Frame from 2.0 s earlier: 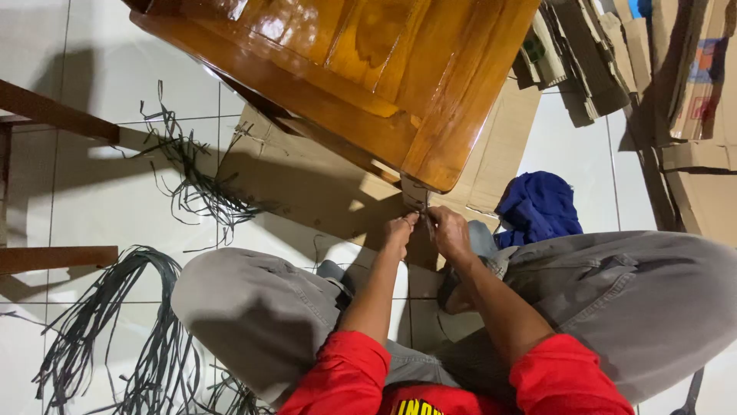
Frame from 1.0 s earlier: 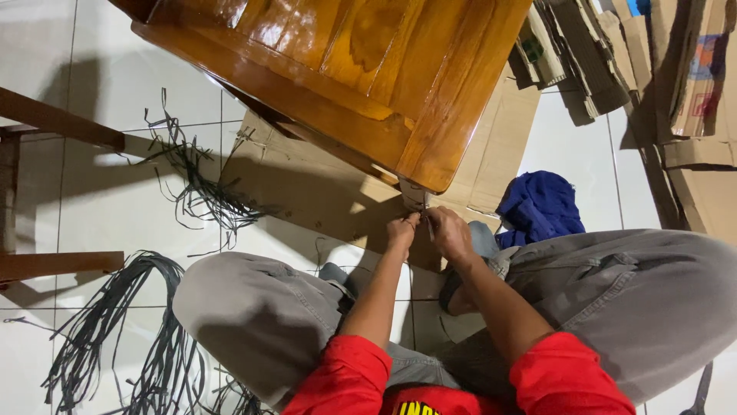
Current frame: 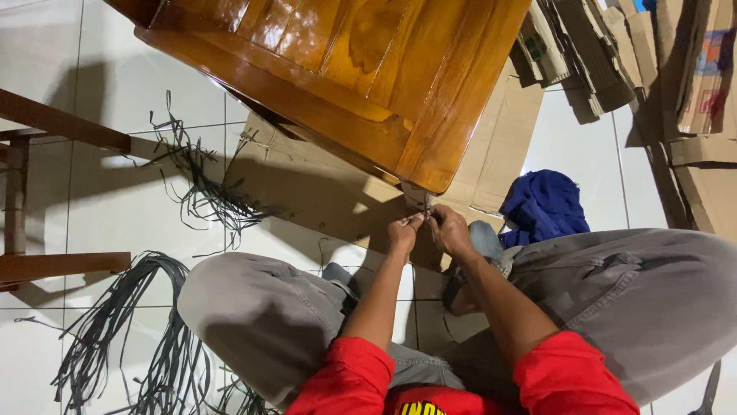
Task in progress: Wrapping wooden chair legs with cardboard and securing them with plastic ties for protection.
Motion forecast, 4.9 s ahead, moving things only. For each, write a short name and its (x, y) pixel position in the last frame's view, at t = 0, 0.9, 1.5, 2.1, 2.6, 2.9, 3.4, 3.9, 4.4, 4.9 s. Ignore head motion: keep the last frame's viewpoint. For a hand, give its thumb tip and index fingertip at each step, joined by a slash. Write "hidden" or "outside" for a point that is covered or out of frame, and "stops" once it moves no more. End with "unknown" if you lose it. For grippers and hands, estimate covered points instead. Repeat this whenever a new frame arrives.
varnished wooden chair: (342, 60) (342, 60) (342, 60) (342, 60) (342, 60) (342, 60) (342, 60) outside outside outside
black plastic tie: (425, 213) (427, 212) (434, 208) (430, 221) (420, 256) (411, 333) stops
left hand: (422, 217)/(420, 220) (416, 216)/(419, 224) (417, 211)/(412, 211) (428, 207)/(426, 211) (409, 212)/(403, 213) (326, 167)/(326, 165) (140, 67)/(142, 70) (163, 37)/(112, 48) (172, 37)/(125, 9) (175, 11)/outside
right hand: (430, 219)/(429, 215) (429, 219)/(429, 215) (433, 217)/(438, 214) (429, 220)/(431, 224) (435, 218)/(437, 213) (469, 171)/(471, 159) (474, 112)/(487, 71) (426, 130)/(498, 63) (476, 100)/(522, 33) (551, 3)/outside

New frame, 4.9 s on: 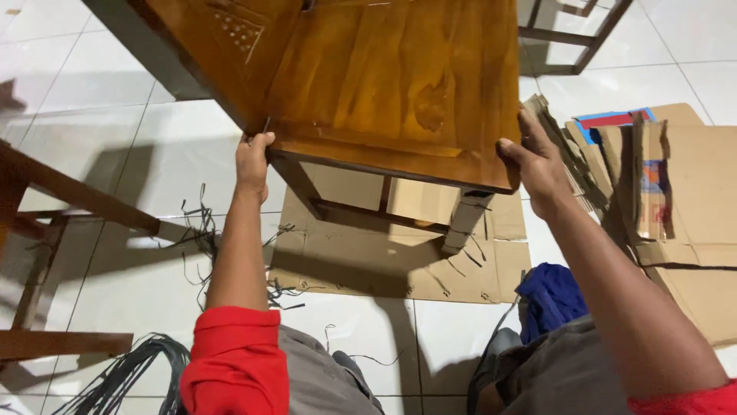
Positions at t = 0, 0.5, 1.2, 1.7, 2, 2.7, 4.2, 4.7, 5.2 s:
varnished wooden chair: (357, 86) (329, 93) (313, 105) (365, 85) stops
bundle of folded cardboard strips: (507, 161) (507, 161) (507, 161) (507, 161) (507, 161) (513, 66) (571, 134) (563, 143) (576, 157)
left hand: (273, 133)/(262, 124) (262, 161)/(245, 150) (398, 187)/(404, 160) (533, 257)/(538, 244) (506, 249)/(494, 227) (513, 280)/(512, 247) (505, 263)/(498, 229) (503, 263)/(494, 236) (507, 251)/(516, 238)
right hand: (506, 142)/(523, 110) (504, 140)/(516, 105) (478, 163)/(486, 137) (542, 191)/(540, 184) (545, 190)/(546, 184) (489, 156)/(489, 147) (555, 192)/(560, 196) (562, 200)/(571, 199) (587, 198)/(584, 201)

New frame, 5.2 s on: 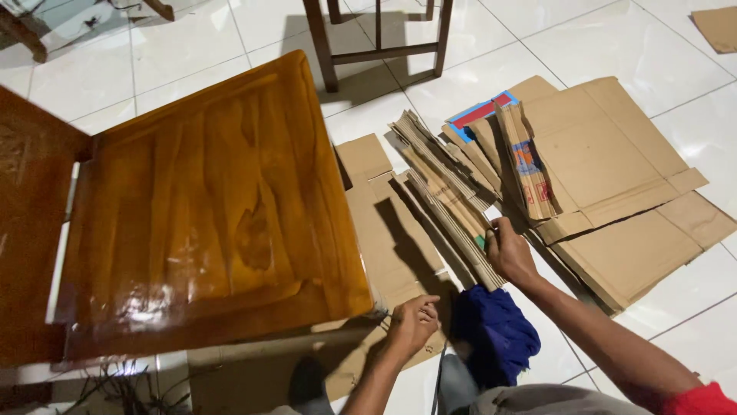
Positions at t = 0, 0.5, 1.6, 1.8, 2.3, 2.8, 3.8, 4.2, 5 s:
bundle of folded cardboard strips: (447, 231) (448, 331) stops
curved cardboard strip: (458, 207) (463, 196) (307, 331) (255, 371) (282, 390) (328, 357) (330, 344) (329, 351) (343, 346)
left hand: (435, 323)/(439, 301) (481, 294)/(466, 256) (373, 353)/(359, 327) (239, 395)/(231, 359) (229, 380)/(232, 377) (299, 357)/(298, 357) (294, 347)/(293, 357) (305, 360)/(291, 334) (325, 358)/(314, 362)
right hand: (488, 231)/(488, 233) (531, 255)/(518, 250) (458, 351)/(422, 280) (410, 373)/(369, 330) (381, 381)/(344, 362) (384, 340)/(366, 330) (374, 342)/(363, 327) (363, 345)/(357, 328) (377, 333)/(369, 317)

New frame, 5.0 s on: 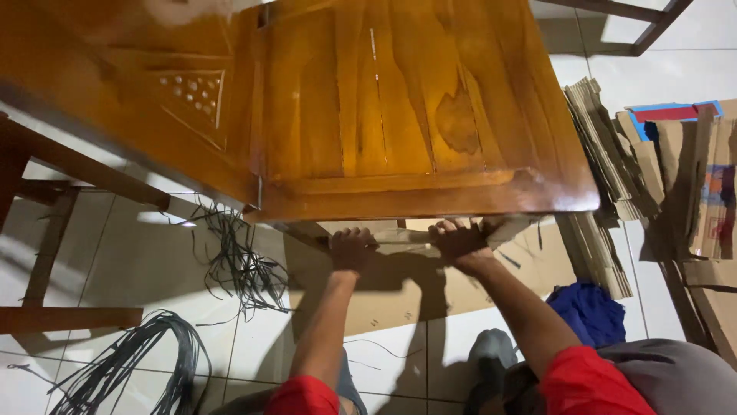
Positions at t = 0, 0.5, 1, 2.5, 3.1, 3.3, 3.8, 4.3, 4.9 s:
varnished wooden chair: (351, 110) (351, 110) (351, 110) (351, 110) (351, 110) (351, 110) (351, 110) (351, 110) (422, 121)
curved cardboard strip: (403, 240) (406, 239) (410, 254) stops
black plastic tie: hidden hidden hidden (293, 296) (403, 283) (433, 291) (494, 304) (514, 268) (542, 237)
left hand: (376, 242)/(365, 240) (373, 254)/(369, 240) (363, 281)/(368, 269) (304, 306)/(302, 296) (399, 292)/(398, 286) (429, 300)/(428, 294) (488, 315)/(488, 308) (478, 273)/(483, 266) (361, 246)/(351, 251)
right hand: (435, 246)/(434, 231) (438, 239)/(435, 212) (410, 269)/(409, 252) (404, 333)/(399, 319) (411, 278)/(407, 272) (436, 279)/(436, 279) (506, 277)/(505, 277) (529, 267)/(527, 263) (518, 223)/(554, 209)

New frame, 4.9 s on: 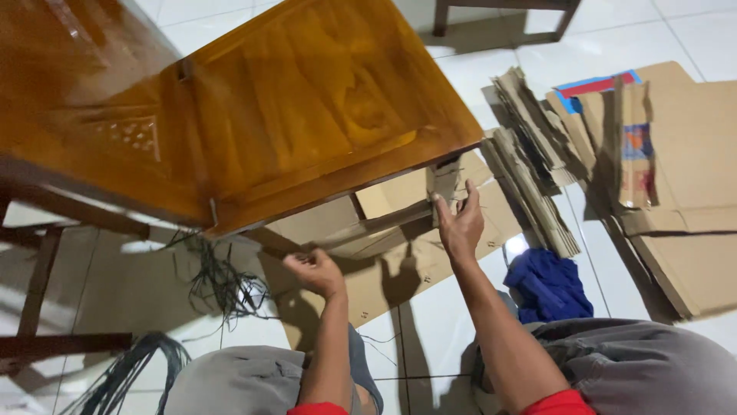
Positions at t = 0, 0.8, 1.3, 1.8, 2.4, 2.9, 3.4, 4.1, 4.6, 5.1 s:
varnished wooden chair: (294, 121) (269, 134) (255, 162) (285, 177) stops
curved cardboard strip: (371, 231) (371, 231) (371, 231) (371, 231) (364, 259) (367, 264) stops
black plastic tie: (461, 207) (444, 179) (433, 201) (434, 251) (415, 247) stops
left hand: (313, 247)/(304, 253) (275, 276)/(272, 281) (268, 298)/(266, 306) (368, 275)/(363, 260) (403, 242)/(399, 227) (409, 228)/(404, 241) (413, 248)/(415, 259) (409, 239)/(399, 253) (406, 237)/(395, 249) (410, 234)/(401, 235)
right hand: (439, 199)/(466, 182) (427, 179)/(443, 166) (414, 196)/(432, 183) (440, 248)/(436, 250) (429, 249)/(427, 249) (419, 240)/(418, 239) (423, 229)/(423, 234) (416, 239)/(417, 235) (413, 238)/(414, 233) (415, 238)/(414, 245)

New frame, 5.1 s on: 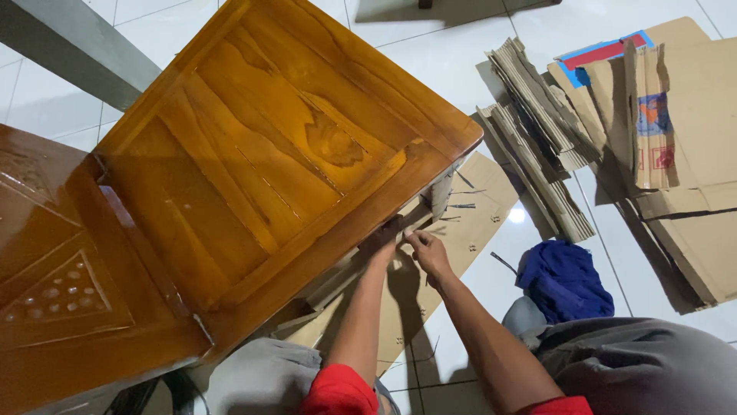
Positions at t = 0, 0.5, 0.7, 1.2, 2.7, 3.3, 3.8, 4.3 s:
black plastic tie: (404, 234) (406, 232) (407, 235) (415, 242) (419, 221) (411, 229) stops
left hand: (399, 222)/(391, 223) (404, 228)/(403, 225) (400, 234)/(402, 229) (392, 232)/(396, 226) (398, 247)/(402, 237) (406, 225)/(404, 225) (402, 222)/(399, 222) (403, 220)/(400, 220)
right hand: (405, 232)/(405, 238) (406, 230)/(408, 230) (410, 234)/(409, 241) (420, 251)/(421, 253) (430, 212)/(427, 227) (415, 240)/(413, 219) (412, 233)/(412, 234) (413, 237)/(414, 241)

